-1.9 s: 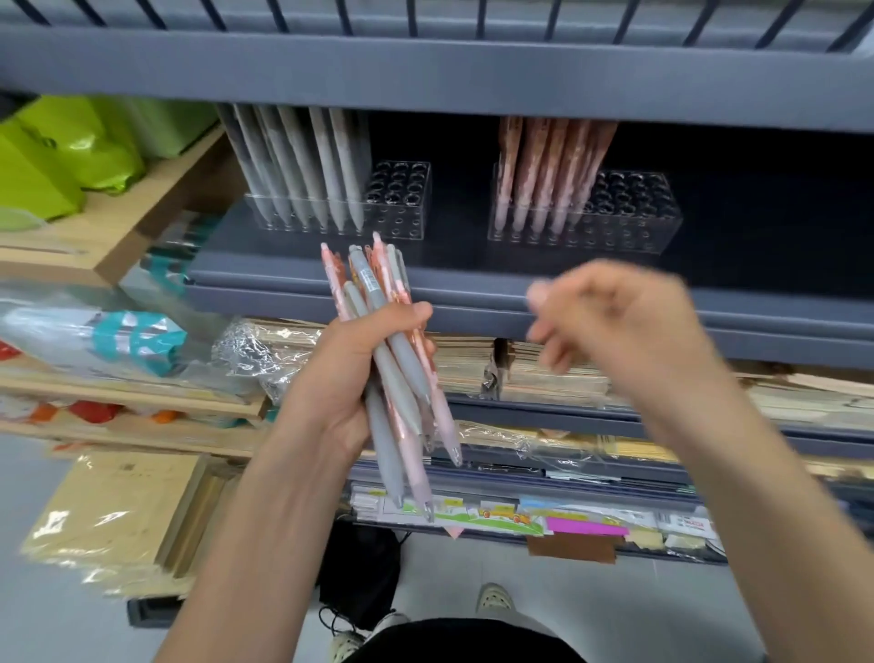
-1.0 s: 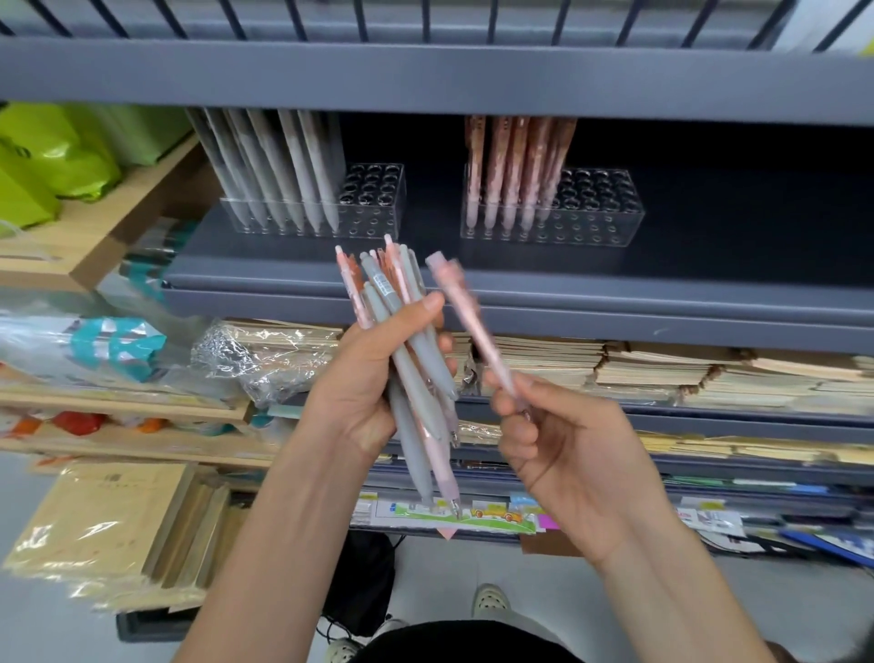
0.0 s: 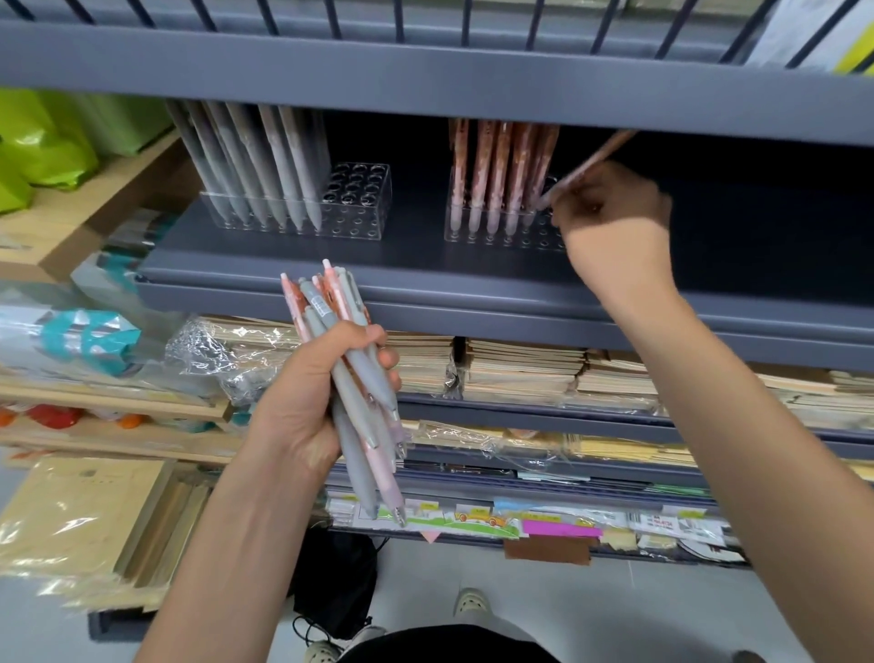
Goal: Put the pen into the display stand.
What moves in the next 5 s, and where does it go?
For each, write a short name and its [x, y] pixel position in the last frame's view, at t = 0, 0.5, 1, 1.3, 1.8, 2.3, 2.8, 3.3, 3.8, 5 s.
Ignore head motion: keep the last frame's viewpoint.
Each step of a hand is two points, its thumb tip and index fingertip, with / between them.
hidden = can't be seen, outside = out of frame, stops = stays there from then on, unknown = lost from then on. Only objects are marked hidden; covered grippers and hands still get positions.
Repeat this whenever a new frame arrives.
bunch of pink and grey pens: [351, 385] [334, 391] [316, 381] [307, 367] [288, 362] [268, 358] [287, 351] [358, 351] [397, 370] [368, 391]
pink pen: [584, 167] [547, 171] hidden hidden hidden hidden hidden hidden hidden hidden
pink pen: [370, 440] [350, 449] [335, 437] [341, 418] [305, 404] [296, 426] [430, 438] [630, 248] [612, 145] hidden
left hand: [387, 327]/[373, 324] [370, 335]/[358, 330] [351, 327]/[337, 329] [335, 316]/[330, 319] [318, 314]/[312, 317] [295, 307]/[288, 312] [314, 300]/[304, 303] [379, 300]/[375, 303] [421, 317]/[417, 322] [408, 345]/[397, 334]
right hand: [562, 190]/[553, 198] [545, 185]/[551, 202] [554, 196]/[550, 198] [361, 427]/[379, 443] [322, 464]/[331, 462] [344, 493]/[345, 467] [477, 508]/[481, 498] [622, 321]/[620, 302] [590, 158]/[593, 161] [581, 163]/[582, 155]

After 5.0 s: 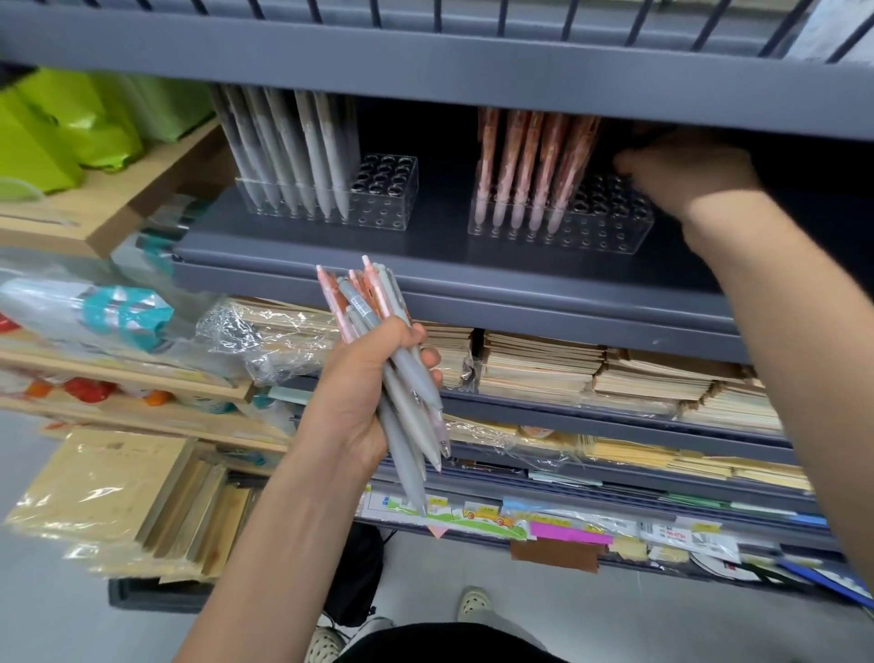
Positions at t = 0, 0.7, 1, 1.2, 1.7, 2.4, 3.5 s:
bunch of pink and grey pens: [388, 376] [303, 374] [278, 366] [253, 367] [191, 362] [193, 348] [186, 361]
grey pen: hidden [277, 329] [268, 295] [273, 290] [250, 305] [273, 283] hidden
left hand: [429, 333]/[418, 322] [314, 281]/[341, 315] [309, 305]/[310, 316] [288, 315]/[277, 320] [230, 313]/[215, 317] [229, 301]/[225, 298] [218, 312]/[224, 309]
right hand: [611, 160]/[612, 153] [338, 356]/[345, 370] [344, 340]/[342, 356] [350, 343]/[349, 340] [335, 349]/[292, 332] [351, 313]/[320, 317] [386, 131]/[400, 126]

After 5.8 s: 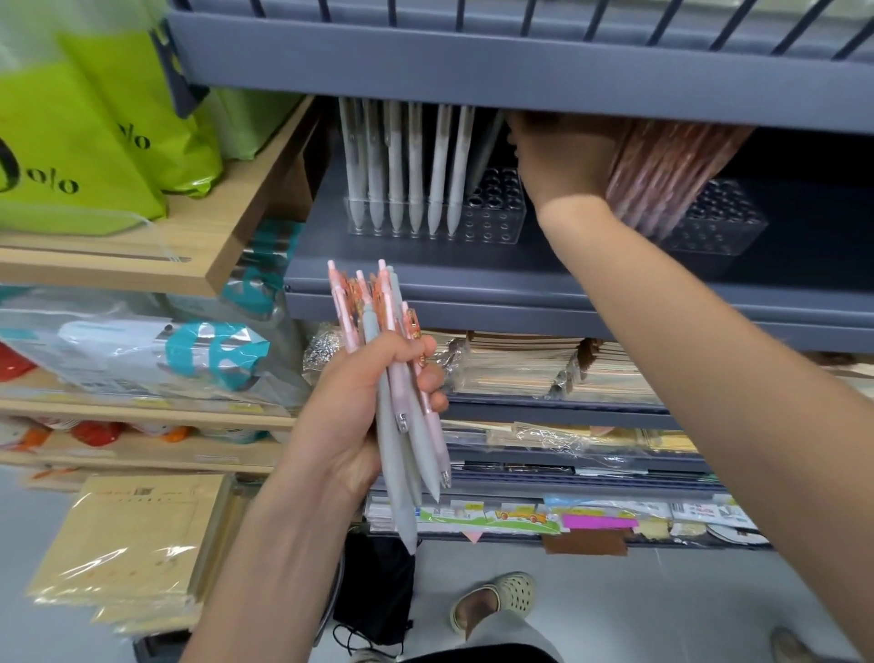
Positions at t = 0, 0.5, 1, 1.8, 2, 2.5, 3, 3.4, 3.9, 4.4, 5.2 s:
bunch of pink and grey pens: [393, 396] [388, 402] [410, 406] [477, 422] [467, 422] [410, 421] [386, 414] [395, 411] [399, 420] [474, 410] [614, 364]
grey pen: hidden hidden [435, 342] [509, 309] [504, 306] [544, 160] [483, 163] stops
pink pen: [429, 399] [426, 405] [445, 414] [509, 430] [499, 432] [446, 423] [422, 413] [429, 412] [435, 419] [533, 389] [787, 168]
grey pen: [391, 431] [384, 441] [397, 453] [461, 460] [449, 460] [399, 458] [376, 448] [383, 445] [387, 451] [466, 443] [617, 396]
left hand: [437, 350]/[433, 345] [435, 354]/[431, 345] [459, 375]/[457, 356] [530, 383]/[534, 368] [519, 384]/[525, 369] [460, 374]/[472, 372] [433, 366]/[443, 361] [444, 361]/[453, 363] [443, 368]/[456, 365] [516, 369]/[520, 342] [653, 324]/[631, 307]

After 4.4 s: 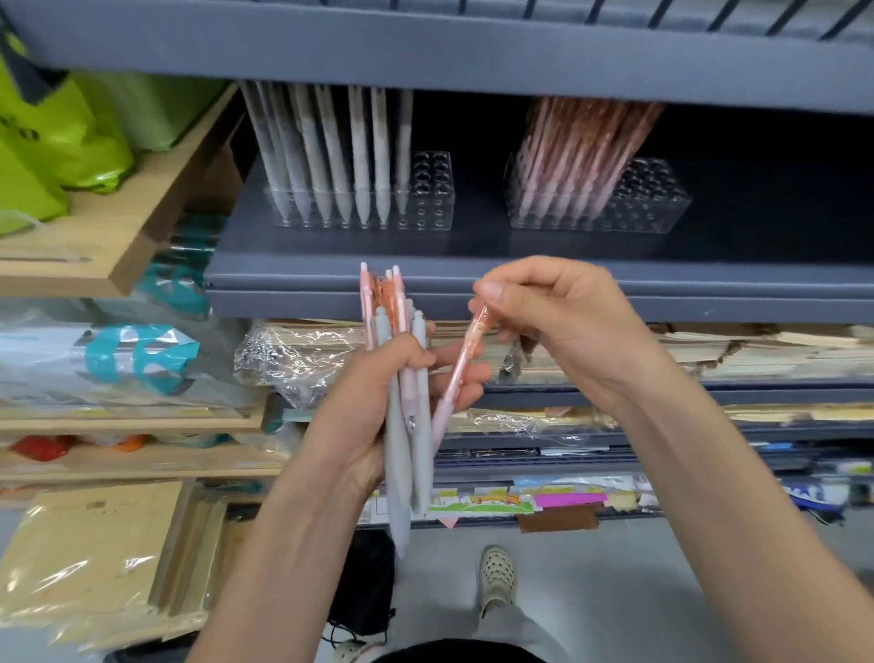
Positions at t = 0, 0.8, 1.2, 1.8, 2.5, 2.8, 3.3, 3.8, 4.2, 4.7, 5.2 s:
bunch of pink and grey pens: [400, 401] [537, 346] [549, 340] [498, 347] [351, 372] [317, 391] [289, 394] [307, 384] [271, 393] [280, 383] [311, 380]
pink pen: [457, 376] [702, 145] [673, 151] [632, 159] hidden hidden hidden hidden hidden hidden hidden
grey pen: [393, 433] [542, 377] [553, 369] [499, 378] [375, 415] [350, 459] [346, 513] [491, 251] [442, 158] [418, 145] [401, 152]
grey pen: hidden [560, 354] [569, 342] [520, 349] hidden hidden hidden hidden hidden hidden [339, 379]
left hand: [441, 356]/[445, 329] [573, 305]/[553, 289] [584, 288]/[568, 279] [537, 291]/[518, 282] [375, 317]/[386, 319] [350, 332]/[354, 336] [320, 336]/[320, 342] [330, 330]/[325, 331] [289, 334]/[295, 330] [309, 326]/[312, 334] [339, 335]/[330, 324]
right hand: [482, 292]/[477, 294] [764, 141]/[781, 120] unknown

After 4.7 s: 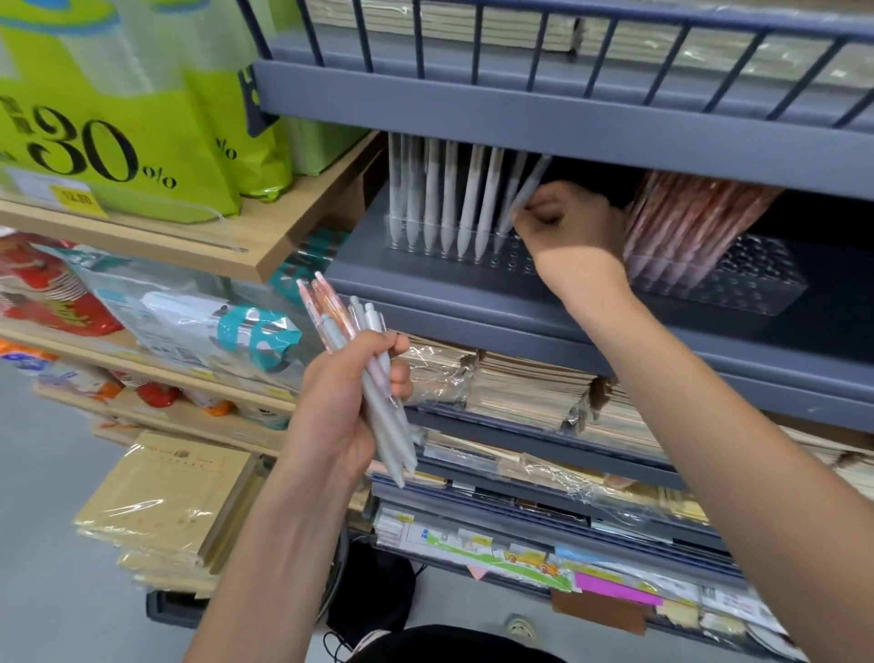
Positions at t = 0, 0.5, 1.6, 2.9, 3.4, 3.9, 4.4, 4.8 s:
bunch of pink and grey pens: [365, 379] [389, 383] [458, 374] [366, 401] [366, 407] [402, 396] [431, 380] [402, 378]
grey pen: hidden [413, 388] [512, 318] hidden hidden [528, 192] stops
grey pen: hidden hidden [472, 367] [387, 387] [387, 392] [426, 390] [486, 342] [596, 213]
left hand: [398, 335]/[401, 342] [421, 348]/[415, 337] [492, 351]/[496, 350] [403, 367]/[414, 368] [401, 375]/[410, 375] [442, 370]/[459, 372] [463, 351]/[481, 356] [434, 354]/[432, 368]
right hand: [519, 208]/[520, 207] [520, 202]/[522, 208] [512, 307]/[514, 311] [554, 181]/[545, 192] [547, 179]/[555, 175] [426, 346]/[437, 354] [494, 307]/[498, 309] [603, 200]/[602, 197]

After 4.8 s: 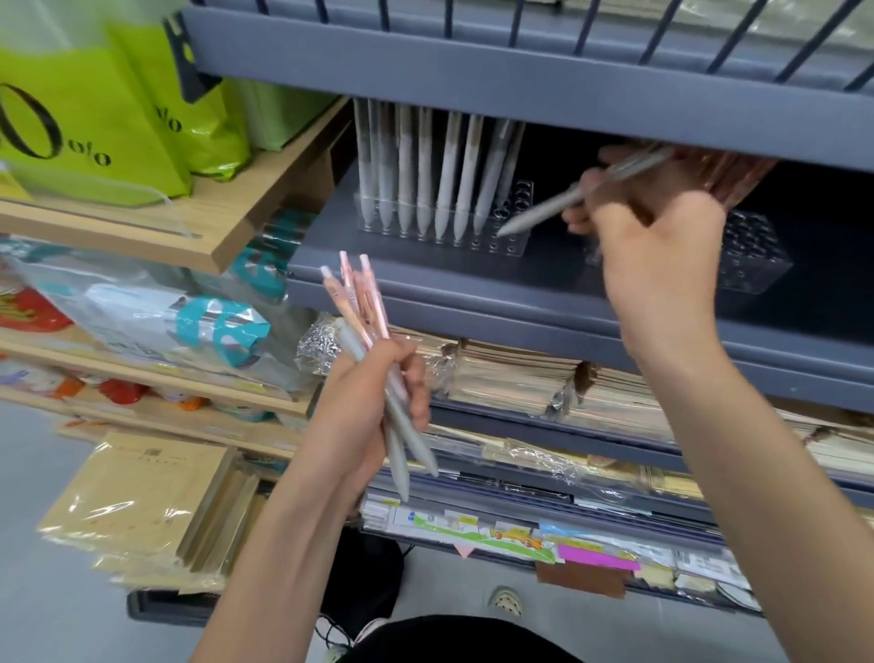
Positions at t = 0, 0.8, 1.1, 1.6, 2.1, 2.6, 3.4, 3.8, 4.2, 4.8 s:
bunch of pink and grey pens: [380, 373] [353, 406] [355, 409] [363, 408] [399, 398] [498, 387] [596, 385] [571, 398] [538, 411] [524, 409]
grey pen: [584, 190] [524, 166] [526, 164] [513, 168] stops
pink pen: hidden [382, 349] [386, 352] [394, 350] [449, 343] [839, 251] [729, 213] [719, 218] [737, 214] hidden
pink pen: hidden hidden hidden hidden hidden hidden [623, 351] [598, 368] [566, 378] [650, 323]
left hand: [414, 345]/[412, 361] [376, 355]/[373, 381] [381, 359]/[378, 383] [386, 363]/[387, 375] [429, 349]/[436, 356] [528, 332]/[516, 355] [628, 344]/[616, 358] [602, 360]/[596, 370] [553, 383]/[584, 398] [551, 376]/[565, 373]
right hand: [592, 175]/[591, 173] [557, 131]/[559, 126] [559, 152]/[553, 144] [536, 153]/[541, 148] [448, 312]/[454, 327] [870, 249]/[872, 237] [769, 183]/[748, 196] [771, 184]/[750, 178] [783, 203]/[765, 198] [687, 280]/[676, 286]

